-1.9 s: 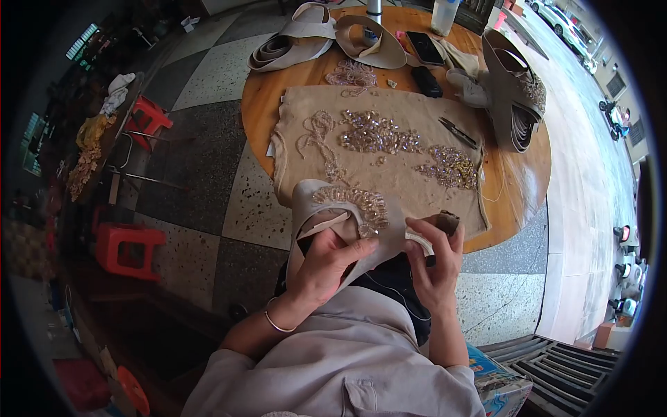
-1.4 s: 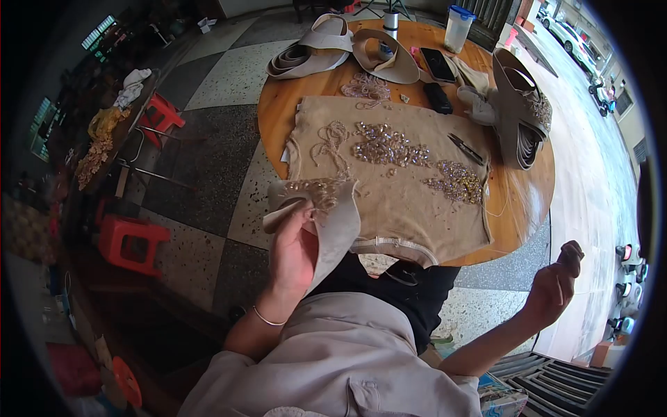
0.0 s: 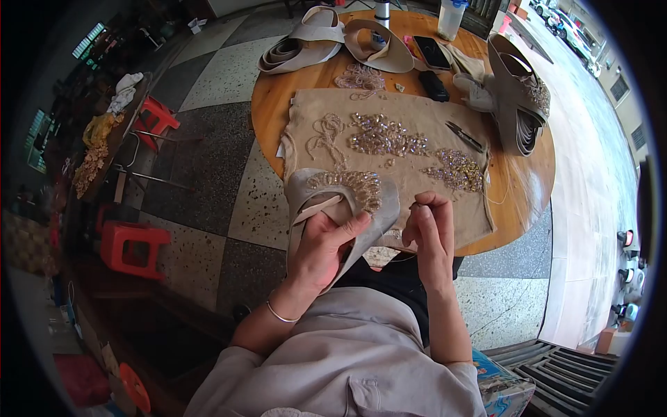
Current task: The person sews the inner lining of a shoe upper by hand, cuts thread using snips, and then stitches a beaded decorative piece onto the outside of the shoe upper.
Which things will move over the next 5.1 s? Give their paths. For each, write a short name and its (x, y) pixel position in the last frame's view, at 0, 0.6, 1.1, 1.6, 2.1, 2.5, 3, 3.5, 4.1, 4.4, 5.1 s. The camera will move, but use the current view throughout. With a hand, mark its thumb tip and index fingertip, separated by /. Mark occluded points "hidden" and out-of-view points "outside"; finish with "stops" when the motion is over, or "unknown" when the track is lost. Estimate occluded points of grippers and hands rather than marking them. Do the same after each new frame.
beaded white shoe upper: (344, 198) (346, 196) (347, 195) (348, 195) (350, 195) (349, 198) (351, 220) (223, 178) (284, 179) (298, 187) (336, 208)
sewing needle with thread: (414, 205) (383, 222) (381, 225) (388, 228) (386, 232) (388, 231) (377, 225) (375, 228) (372, 232) (350, 203) (402, 186)
left hand: (363, 214)/(368, 202) (368, 219)/(376, 205) (377, 229)/(383, 218) (377, 232)/(381, 220) (379, 232)/(383, 219) (380, 227)/(378, 231) (377, 252)/(381, 231) (259, 178)/(257, 180) (333, 191)/(322, 194) (343, 207)/(332, 214) (359, 234)/(354, 217)
right hand: (416, 211)/(419, 198) (397, 240)/(392, 221) (397, 240)/(392, 228) (402, 244)/(396, 228) (397, 246)/(393, 230) (394, 242)/(397, 230) (388, 238)/(393, 227) unknown

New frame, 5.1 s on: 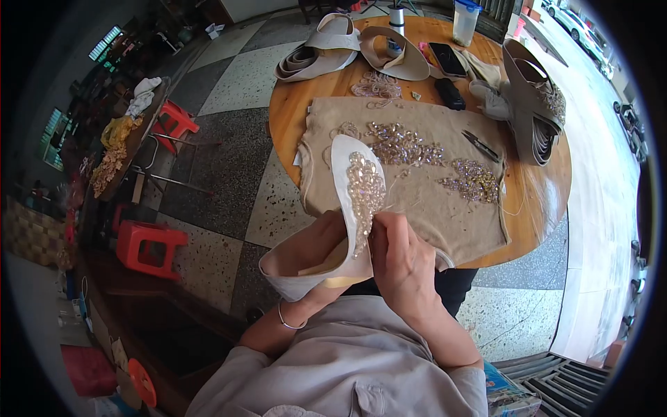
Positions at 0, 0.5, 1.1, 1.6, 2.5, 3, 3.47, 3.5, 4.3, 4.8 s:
beaded white shoe upper: (349, 219) (361, 205) (374, 212) (354, 196) (340, 187) (391, 205) (392, 220) (393, 220) (399, 229) (405, 232)
sewing needle with thread: (415, 199) (446, 189) (456, 194) (462, 197) (562, 227) hidden hidden hidden hidden hidden
left hand: (371, 246)/(367, 229) (369, 238)/(370, 236) (390, 247)/(396, 229) (366, 221)/(376, 209) (350, 198)/(361, 200) (405, 247)/(406, 220) (411, 269)/(417, 237) (411, 272)/(418, 236) (414, 280)/(424, 248) (410, 277)/(422, 248)
right hand: (374, 234)/(381, 217) (465, 187)/(462, 175) (397, 246)/(395, 216) (482, 201)/(472, 198) (567, 241)/(558, 230) (451, 223)/(450, 226) (441, 240)/(435, 229) (437, 244)/(432, 232) (425, 279)/(421, 274) (425, 278)/(419, 271)

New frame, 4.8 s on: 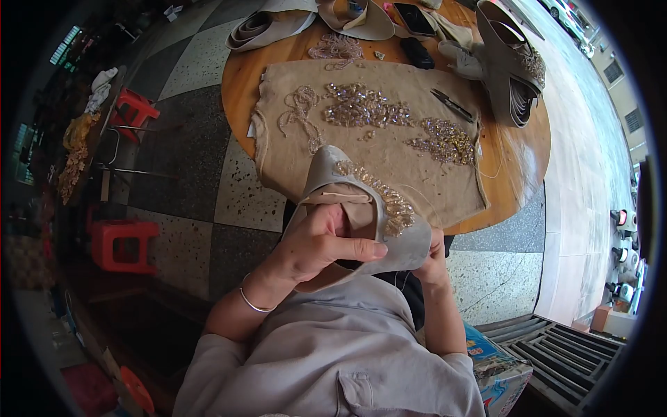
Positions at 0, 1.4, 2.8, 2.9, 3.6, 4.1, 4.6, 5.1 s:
beaded white shoe upper: (370, 200) (191, 157) (288, 139) stops
sewing needle with thread: hidden (582, 269) (419, 148) (424, 154) (441, 146) stops
left hand: (380, 253)/(392, 218) (202, 162)/(201, 149) (313, 173)/(294, 139) (311, 171)/(293, 138) (314, 173)/(294, 141) stops
right hand: (398, 250)/(391, 243) (604, 266)/(603, 272) (429, 165)/(428, 155) (433, 166)/(432, 156) (448, 154)/(450, 151) stops

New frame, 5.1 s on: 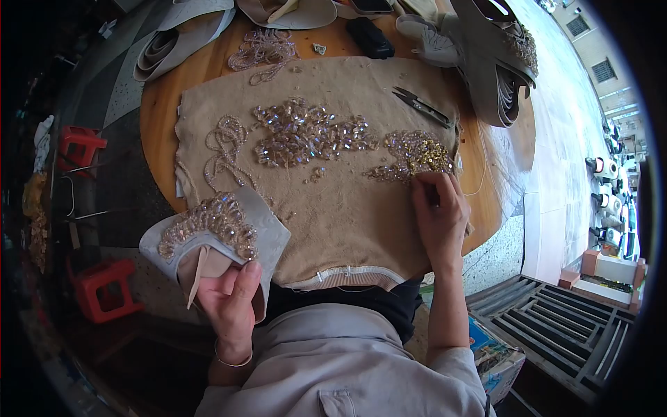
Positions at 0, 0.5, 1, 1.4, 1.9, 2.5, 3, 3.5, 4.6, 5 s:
beaded white shoe upper: (215, 236) (215, 237) (218, 239) (206, 271) (258, 274) (257, 302) (268, 283) (263, 284) (265, 282) (277, 277)
sewing needle with thread: (413, 174) (413, 173) (414, 165) (384, 212) (343, 285) (318, 321) (331, 307) (329, 311) (328, 304) (321, 300)
left hand: (253, 273)/(223, 233) (255, 274)/(224, 233) (257, 276)/(227, 235) (250, 301)/(226, 268) (303, 308)/(305, 278) (304, 337)/(297, 304) (299, 320)/(304, 293) (305, 315)/(299, 298) (310, 315)/(299, 301) (319, 310)/(318, 307)
right hand: (420, 185)/(424, 180) (419, 184)/(423, 179) (419, 187)/(419, 169) (402, 233)/(394, 216) (362, 296)/(349, 291) (337, 322)/(327, 328) (341, 310)/(340, 315) (337, 315)/(339, 315) (348, 311)/(341, 311) (335, 307)/(329, 304)

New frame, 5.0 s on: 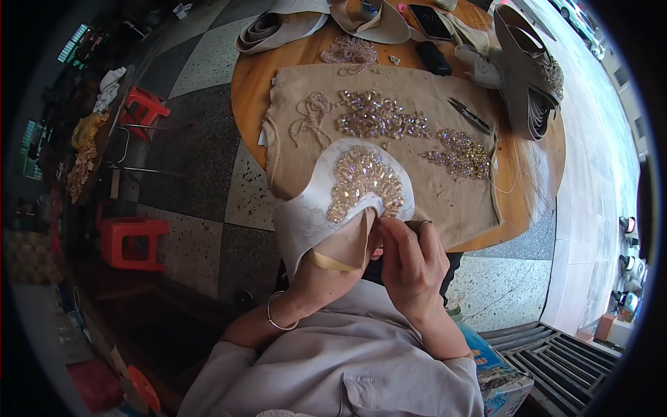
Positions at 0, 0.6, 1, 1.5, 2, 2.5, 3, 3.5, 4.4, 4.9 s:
beaded white shoe upper: (347, 196) (365, 197) (371, 202) (380, 215) (277, 187) (330, 195) (347, 200) (349, 203) (362, 214) (364, 217)
sewing needle with thread: (380, 219) hidden hidden hidden (574, 262) (418, 237) hidden hidden hidden hidden
left hand: (374, 235)/(374, 230) (380, 241)/(380, 210) (381, 252)/(385, 216) (389, 264)/(392, 240) (285, 205)/(300, 191) (352, 260)/(358, 209) (365, 264)/(374, 220) (368, 261)/(378, 219) (372, 261)/(382, 229) (377, 274)/(384, 228)
right hand: (388, 233)/(389, 217) (423, 213)/(416, 210) (398, 232)/(391, 213) (438, 205)/(426, 193) (587, 264)/(583, 270) (411, 241)/(404, 235) (390, 253)/(383, 246) (388, 254)/(383, 245) (397, 262)/(387, 258) (388, 264)/(386, 250)

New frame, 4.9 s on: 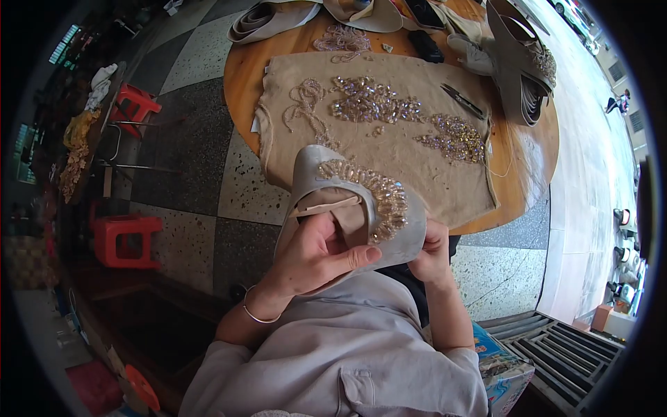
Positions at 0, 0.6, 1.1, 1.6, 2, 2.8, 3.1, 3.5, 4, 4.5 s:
beaded white shoe upper: (362, 195) (366, 200) (366, 199) (366, 201) (367, 200) (373, 208) (373, 209) (327, 187) (187, 163) (230, 164)
left hand: (377, 252)/(382, 207) (378, 248)/(379, 211) (378, 248)/(376, 220) (378, 249)/(375, 221) (377, 247)/(377, 212) (369, 246)/(375, 211) (370, 245)/(376, 212) (367, 233)/(364, 219) (224, 172)/(218, 164) (267, 187)/(267, 159)
right hand: (387, 245)/(384, 230) (384, 246)/(380, 229) (386, 245)/(381, 230) (381, 249)/(380, 235) (387, 248)/(383, 230) (383, 250)/(379, 235) (391, 236)/(390, 220) (387, 242)/(374, 229) (592, 284)/(588, 264) (499, 274)/(515, 261)

